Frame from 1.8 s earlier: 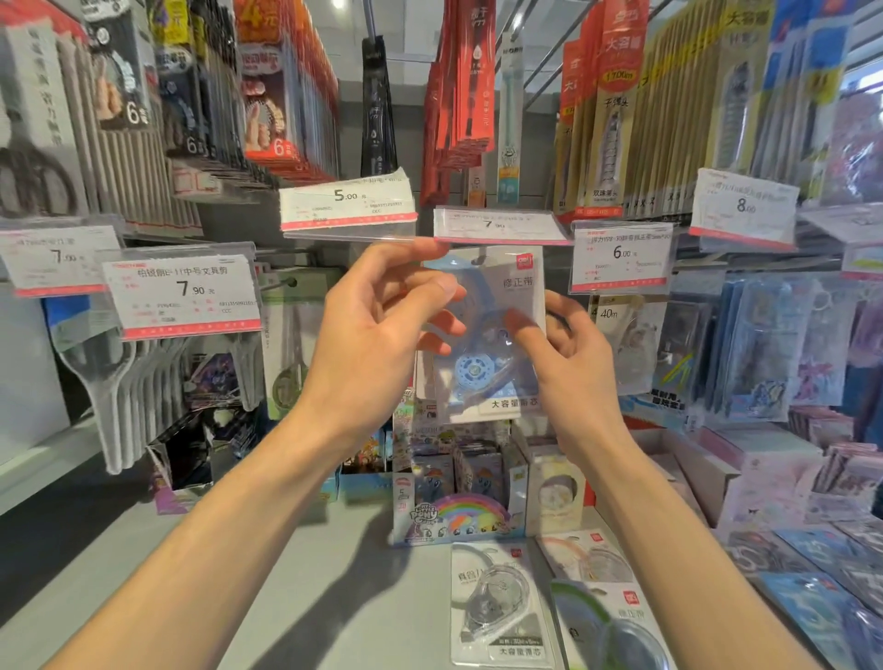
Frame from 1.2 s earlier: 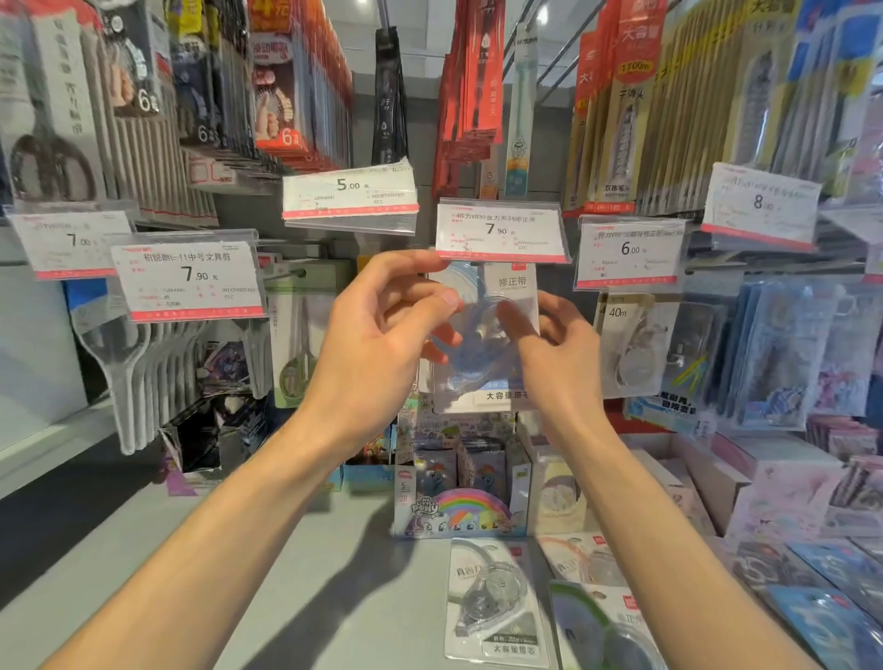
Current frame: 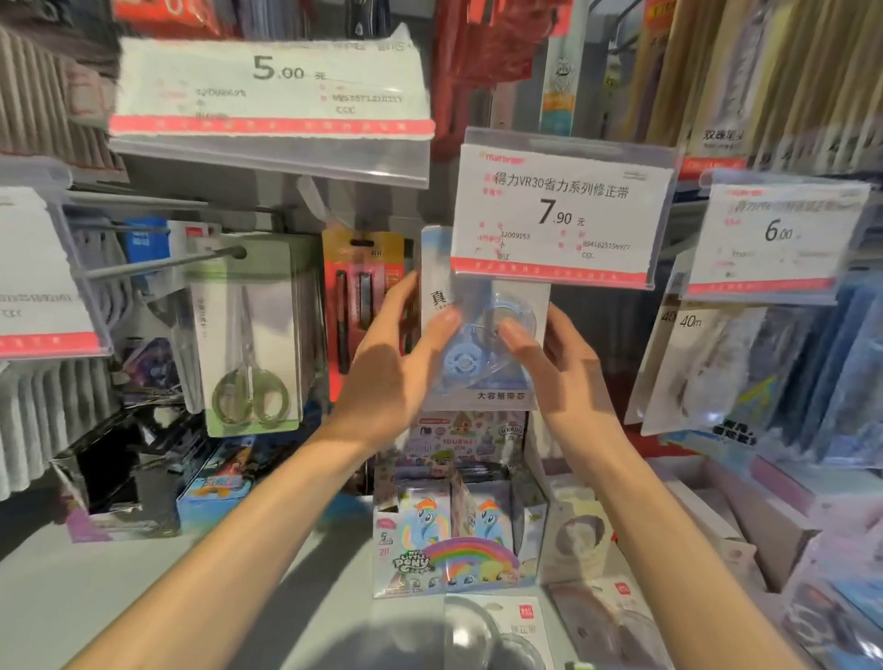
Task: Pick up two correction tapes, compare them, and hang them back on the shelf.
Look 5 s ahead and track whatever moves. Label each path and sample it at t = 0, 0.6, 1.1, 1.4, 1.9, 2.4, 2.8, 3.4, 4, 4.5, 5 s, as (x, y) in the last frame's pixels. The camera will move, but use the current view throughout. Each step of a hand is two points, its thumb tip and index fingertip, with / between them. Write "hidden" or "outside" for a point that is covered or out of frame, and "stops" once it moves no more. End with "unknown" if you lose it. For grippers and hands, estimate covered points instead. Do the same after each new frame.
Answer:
grey correction tape on white card: (497, 638) (497, 638) (497, 638) (497, 638) (481, 655) (517, 608) (508, 581) (474, 591) (466, 567) (429, 495) (395, 410)
green correction tape on white card: outside outside outside outside outside outside outside outside (590, 646) (567, 579) (653, 483)
left hand: (456, 308)/(431, 266) (439, 319)/(418, 289) (414, 504)/(420, 496) outside/(483, 639) outside/(461, 630) outside/(478, 572) (536, 637)/(504, 584) (497, 633)/(470, 587) (531, 642)/(496, 582) (488, 567)/(459, 523) (409, 457)/(377, 416)
right hand: (498, 320)/(508, 288) (523, 334)/(529, 316) (633, 492)/(622, 497) (638, 647)/(633, 662) (612, 669)/(603, 669) (559, 634)/(559, 601) (641, 618)/(635, 593) (638, 648)/(632, 629) (606, 520)/(609, 516) (577, 578)/(566, 544) (653, 490)/(636, 431)

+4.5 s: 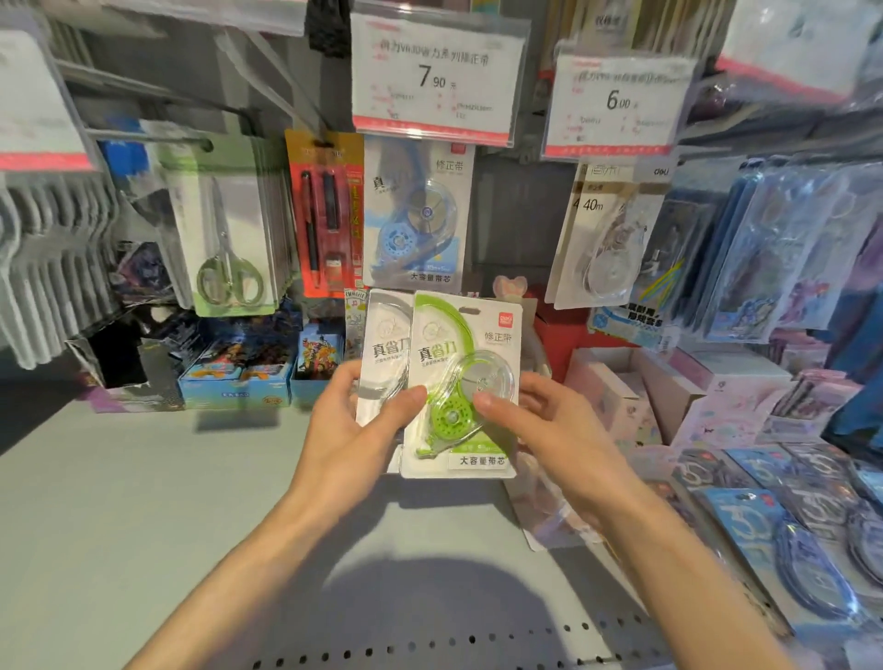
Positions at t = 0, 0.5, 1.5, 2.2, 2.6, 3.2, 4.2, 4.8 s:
grey correction tape on white card: (386, 366) (332, 268) (304, 188) (308, 241) (403, 257) (466, 257) (413, 206) (401, 198)
green correction tape on white card: (462, 385) (512, 304) (470, 212) (446, 227) (429, 212) (390, 181) hidden hidden
left hand: (418, 398)/(398, 370) (333, 280)/(315, 260) (295, 214)/(276, 169) (321, 259)/(298, 230) (403, 268)/(383, 241) (369, 145)/(364, 111) (366, 215)/(365, 179) (388, 204)/(363, 178)
right hand: (479, 397)/(480, 383) (526, 319)/(534, 291) (467, 220)/(487, 184) (469, 249)/(464, 229) (438, 287)/(442, 279) (498, 280)/(505, 260) (451, 231)/(473, 220) (438, 213)/(466, 197)

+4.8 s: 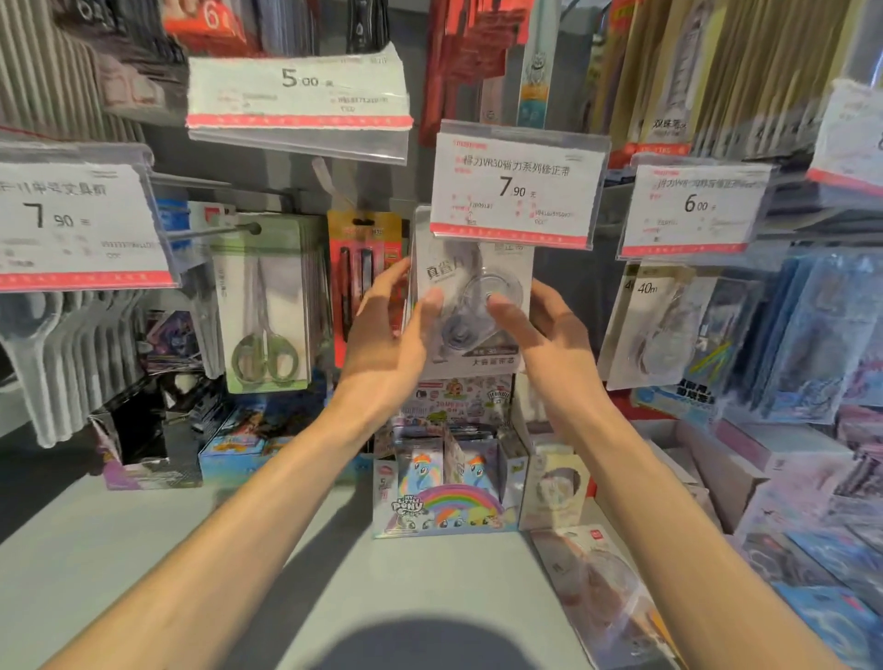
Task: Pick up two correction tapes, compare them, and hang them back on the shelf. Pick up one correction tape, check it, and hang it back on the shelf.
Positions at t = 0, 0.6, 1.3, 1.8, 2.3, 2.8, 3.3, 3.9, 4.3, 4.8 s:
grey correction tape on white card: (472, 297) (502, 343) (502, 343) (502, 343) (502, 343) (502, 343) (502, 343) hidden hidden hidden
peach correction tape on white card: (604, 594) (604, 594) (565, 609) (528, 598) (498, 544) (554, 416) (533, 332) (508, 300) (481, 307) (475, 299)
7.90 price tag in clear holder: (517, 187) (517, 187) (517, 187) (517, 187) (517, 187) (517, 187) (525, 156) (523, 158) (511, 181) (510, 177)
left hand: (436, 286)/(408, 258) (396, 371)/(389, 350) (453, 555)/(462, 552) (469, 573)/(457, 572) (462, 514)/(477, 497) (430, 331)/(430, 318) (458, 179)/(453, 183) (449, 173)/(458, 187) (449, 217)/(448, 217) (447, 236)/(453, 236)
right hand: (489, 296)/(510, 275) (571, 395)/(567, 384) (573, 602)/(572, 577) (527, 613)/(535, 541) (528, 546)/(536, 487) (581, 431)/(587, 399) (558, 346)/(580, 320) (532, 300)/(564, 264) (497, 294)/(516, 289) (507, 310)/(513, 313)

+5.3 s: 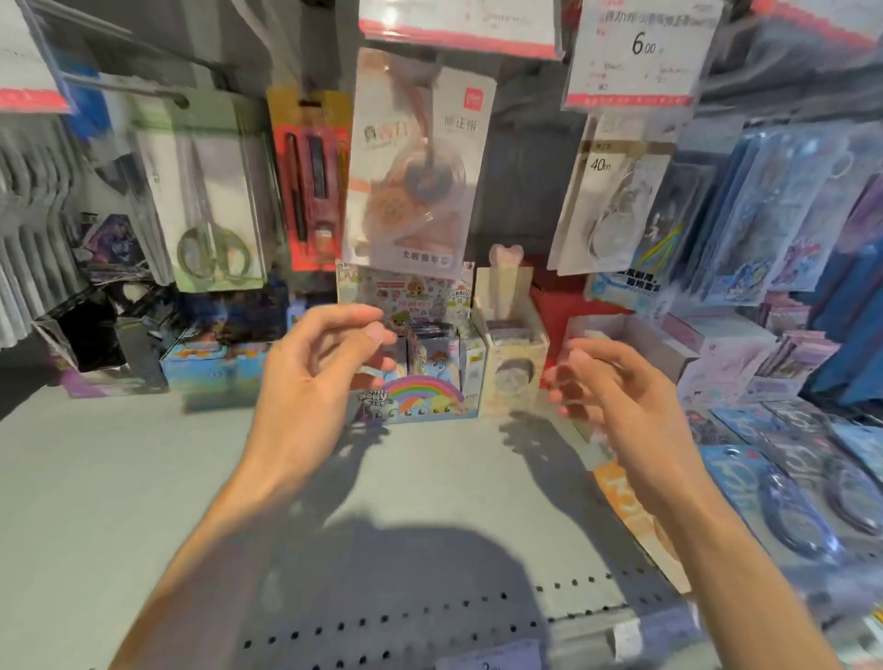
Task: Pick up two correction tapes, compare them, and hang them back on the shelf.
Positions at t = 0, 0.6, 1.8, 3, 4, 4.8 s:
blue '30' correction tape pack: (864, 449) (864, 449) outside outside outside outside
grey '30' correction tape pack: hidden hidden (841, 413) (860, 429) outside outside
left hand: (377, 329)/(382, 318) (564, 407)/(584, 408) (852, 424)/(816, 419) (874, 391)/(819, 373) outside/(844, 366) (839, 513)/(770, 458)
right hand: (575, 358)/(565, 354) (734, 406)/(717, 411) (876, 428)/(873, 432) (836, 451)/(829, 412) outside outside

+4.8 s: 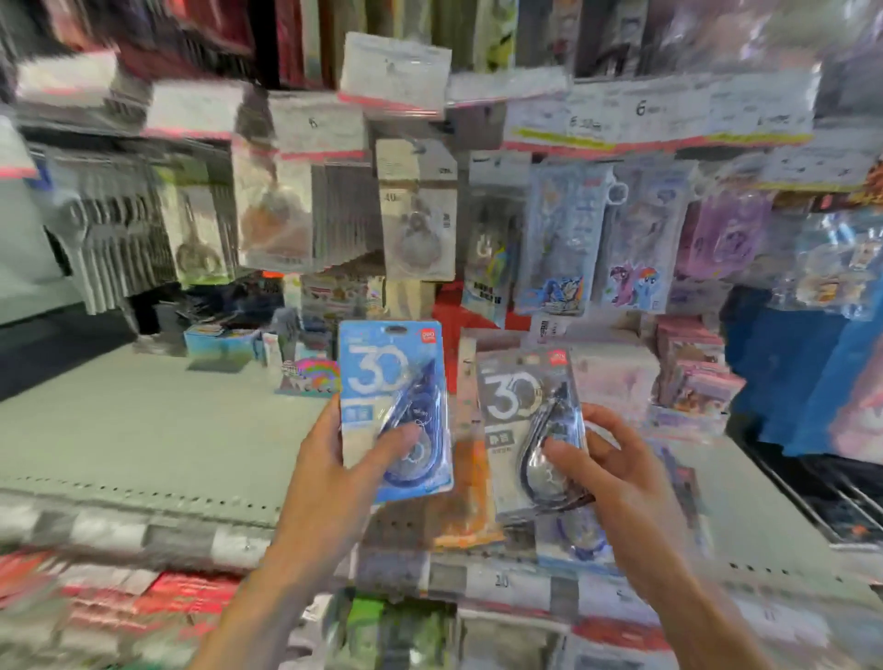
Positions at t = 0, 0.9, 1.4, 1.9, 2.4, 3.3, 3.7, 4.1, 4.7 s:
blue '30' correction tape pack: (395, 409) (246, 230) (232, 224) (245, 208) (241, 199) (288, 239) (384, 255) (393, 251) (365, 210)
grey '30' correction tape pack: (534, 431) (308, 239) (253, 187) (227, 169) (244, 174) (176, 138) (176, 138) (176, 138) hidden
6.00 price tag in clear holder: (317, 126) (317, 126) (317, 126) (317, 126) (317, 126) (317, 126) (317, 126) (321, 119) (313, 107)
left hand: (419, 441)/(401, 401) (249, 255)/(243, 209) (237, 249)/(226, 203) (244, 233)/(239, 187) (240, 221)/(234, 177) (284, 259)/(284, 226) (300, 229)/(297, 195) (289, 195)/(286, 158) (253, 163)/(258, 134)
right hand: (542, 449)/(563, 420) (365, 272)/(400, 252) (358, 222)/(396, 197) (364, 213)/(403, 185) (344, 204)/(374, 177) (353, 241)/(354, 240) (391, 261)/(406, 256) (400, 255)/(412, 249) (366, 197)/(391, 187)

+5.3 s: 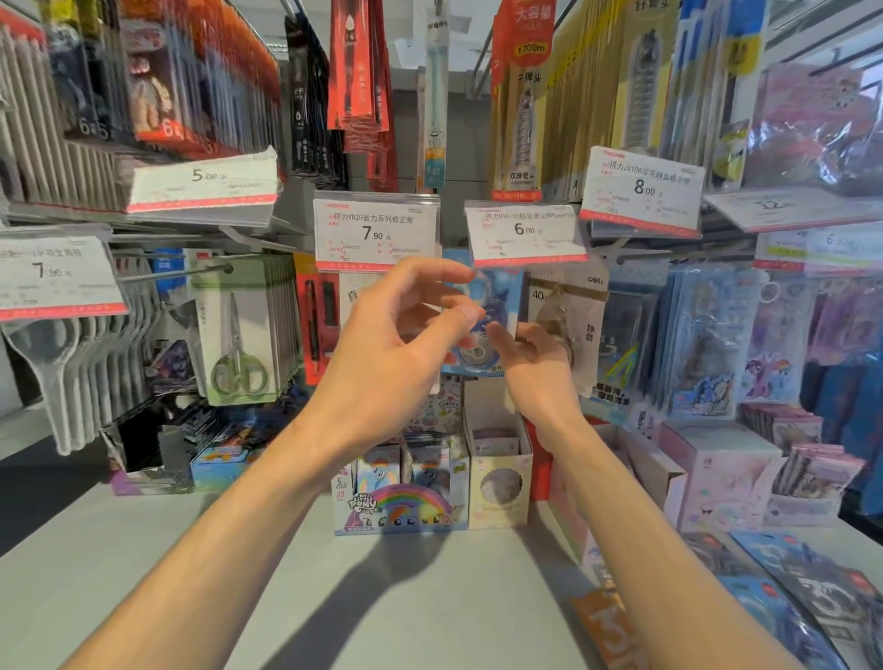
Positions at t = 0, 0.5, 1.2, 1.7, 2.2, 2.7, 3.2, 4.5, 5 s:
grey '30' correction tape pack: (842, 615) (842, 615) (842, 615) (842, 615) (862, 629) (809, 540) (754, 504) (848, 549) (772, 591)
blue '30' correction tape pack: hidden (775, 547) (775, 547) (775, 547) (775, 547) (775, 547) (801, 589) outside (837, 586)
left hand: (470, 308)/(474, 279) (413, 471)/(415, 460) (728, 640)/(763, 643) (833, 563)/(849, 556) (814, 555)/(794, 546) (827, 540)/(793, 513) (779, 504)/(731, 484) outside/(828, 519) (821, 611)/(758, 556)
right hand: (491, 324)/(493, 338) (604, 491)/(595, 481) outside outside (855, 556)/(864, 560) (845, 486)/(835, 493) (823, 594)/(804, 534) outside outside/(864, 577)

